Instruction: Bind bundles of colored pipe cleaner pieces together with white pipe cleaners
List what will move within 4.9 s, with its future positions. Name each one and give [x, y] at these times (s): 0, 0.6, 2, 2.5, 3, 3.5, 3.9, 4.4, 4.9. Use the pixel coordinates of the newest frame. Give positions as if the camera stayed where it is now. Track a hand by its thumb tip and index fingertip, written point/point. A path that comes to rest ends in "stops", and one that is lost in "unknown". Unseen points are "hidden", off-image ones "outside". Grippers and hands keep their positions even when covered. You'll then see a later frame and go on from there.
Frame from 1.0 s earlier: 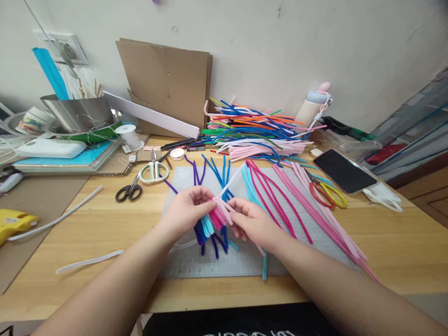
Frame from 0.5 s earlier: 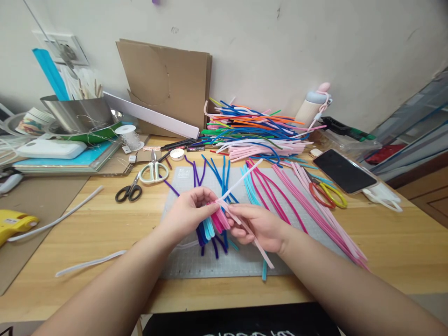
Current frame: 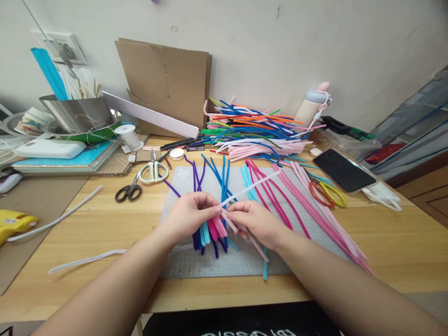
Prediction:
bundle of colored pipe cleaner pieces on white pipe cleaners: [211, 228] [213, 222] [213, 223] [212, 220] [207, 219] [210, 228] [212, 233] [214, 221] [210, 224]
left hand: [224, 209]/[220, 211] [225, 202]/[219, 203] [226, 207]/[221, 209] [223, 201]/[217, 205] [221, 200]/[214, 204] [223, 212]/[221, 210] [225, 218]/[223, 221] [223, 213]/[222, 213] [224, 215]/[222, 219]
right hand: [223, 216]/[225, 221] [232, 211]/[227, 202] [225, 210]/[226, 226] [222, 217]/[230, 230] [232, 198]/[235, 221] [226, 211]/[226, 217] [230, 223]/[228, 224] [228, 216]/[232, 224] [227, 218]/[226, 222]

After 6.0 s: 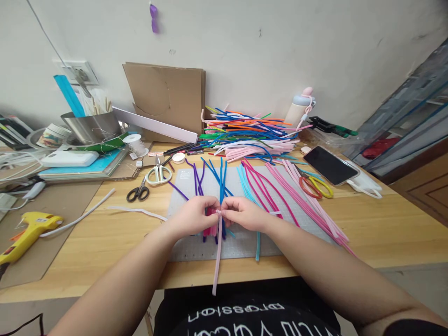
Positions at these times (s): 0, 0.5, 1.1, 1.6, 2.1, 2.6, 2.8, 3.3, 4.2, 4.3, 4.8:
bundle of colored pipe cleaner pieces on white pipe cleaners: [209, 226] [207, 229] [208, 224] [206, 221] [200, 213] [200, 213] [200, 212] [204, 212] [206, 216] [206, 217] [208, 220]
short dark green pipe cleaner piece: [236, 200] [236, 200] [236, 200] [236, 200] [236, 200] [236, 200] [236, 200] [236, 200] [226, 202] [225, 203] [218, 205]
left hand: [218, 214]/[220, 217] [217, 218]/[216, 220] [223, 209]/[218, 214] [219, 206]/[214, 211] [210, 196]/[205, 200] [212, 196]/[207, 199] [212, 196]/[207, 199] [215, 198]/[210, 201] [216, 203]/[213, 205] [216, 204]/[215, 206] [218, 206]/[219, 208]
right hand: [218, 214]/[225, 217] [224, 217]/[225, 220] [222, 211]/[224, 214] [224, 206]/[224, 204] [219, 215]/[224, 219] [213, 217]/[217, 224] [212, 217]/[215, 226] [212, 215]/[216, 225] [217, 209]/[224, 211] stops

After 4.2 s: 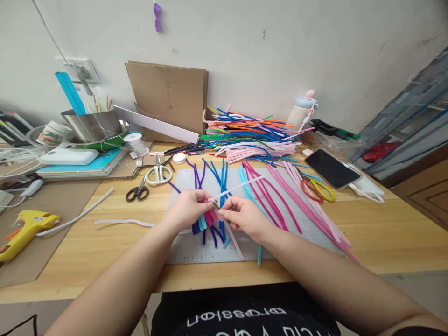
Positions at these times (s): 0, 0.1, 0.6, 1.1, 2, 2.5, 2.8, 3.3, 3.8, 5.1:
bundle of colored pipe cleaner pieces on white pipe cleaners: [206, 217] [207, 219] [209, 221] [204, 214] [201, 210] stops
short dark green pipe cleaner piece: [226, 205] [225, 205] [219, 206] [220, 206] [216, 201] stops
left hand: [216, 204]/[214, 207] [217, 205]/[216, 208] [219, 208]/[220, 210] [215, 198]/[214, 201] [212, 192]/[209, 196] [212, 193]/[210, 197] [212, 193]/[209, 197] [213, 195]/[211, 199] [213, 194]/[210, 199] [212, 192]/[209, 195]
right hand: [218, 211]/[225, 212] [217, 211]/[225, 213] [218, 211]/[225, 213] [220, 202]/[224, 213] [221, 210]/[224, 209] [219, 210]/[224, 213] [221, 208]/[224, 211] [223, 212]/[225, 212] [222, 212]/[225, 211] [221, 207]/[227, 211]

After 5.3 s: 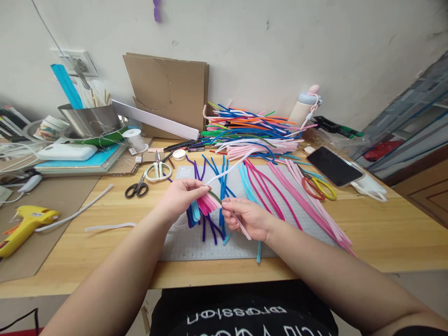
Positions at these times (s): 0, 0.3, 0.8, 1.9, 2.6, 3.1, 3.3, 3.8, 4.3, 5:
bundle of colored pipe cleaner pieces on white pipe cleaners: [201, 207] [202, 206] [206, 207] [205, 202] [209, 208] [205, 208] [204, 208] [202, 207] [203, 214] [208, 214]
short dark green pipe cleaner piece: [216, 197] [216, 196] [220, 197] [219, 192] [222, 197] [219, 198] [219, 198] [218, 192] [231, 202] hidden
left hand: [213, 189]/[210, 192] [213, 188]/[211, 191] [215, 191]/[216, 194] [211, 188]/[211, 190] [216, 196]/[218, 197] [215, 191]/[215, 192] [216, 191]/[207, 186] [214, 191]/[210, 192] [219, 199]/[214, 200] [221, 200]/[215, 194]
right hand: [222, 205]/[226, 205] [220, 204]/[224, 206] [225, 203]/[229, 206] [225, 200]/[222, 201] [223, 203]/[221, 205] [222, 206]/[221, 213] [221, 207]/[222, 215] [226, 198]/[223, 205] [227, 194]/[233, 209] [221, 201]/[223, 202]

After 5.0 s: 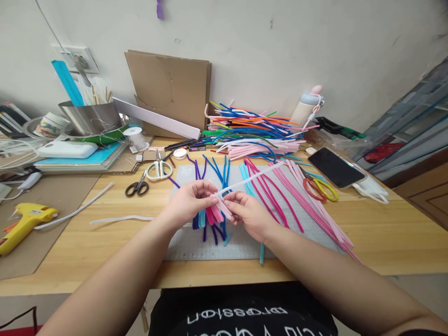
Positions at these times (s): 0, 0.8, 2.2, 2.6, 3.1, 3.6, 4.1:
left hand: [222, 200]/[216, 194] [217, 190]/[212, 192] [216, 190]/[214, 193] [223, 201]/[220, 204] [223, 204]/[221, 204] stops
right hand: [222, 201]/[224, 202] [220, 206]/[223, 219] [219, 207]/[224, 220] [222, 202]/[228, 213] [226, 205]/[224, 208] [223, 205]/[224, 209] [223, 209]/[228, 208]

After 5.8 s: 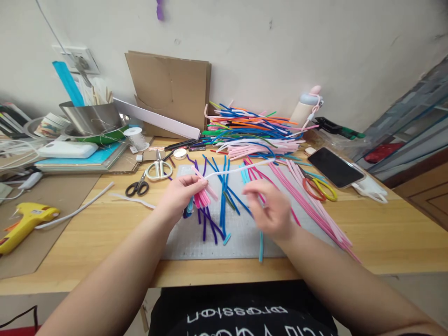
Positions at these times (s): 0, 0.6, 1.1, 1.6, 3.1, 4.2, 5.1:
bundle of colored pipe cleaner pieces on white pipe cleaners: [197, 200] [210, 201] [215, 207] [216, 208] [210, 226] [213, 231] [209, 234]
left hand: [210, 182]/[205, 188] [216, 191]/[214, 189] [220, 193]/[222, 189] [221, 200]/[221, 198] [225, 211]/[222, 218] [225, 221]/[222, 228] [223, 222]/[219, 227]
right hand: [249, 194]/[243, 189] [220, 206]/[220, 206] [216, 206]/[218, 209] [216, 210]/[216, 212] [229, 212]/[223, 215] [224, 223]/[231, 227] [228, 220]/[232, 227]

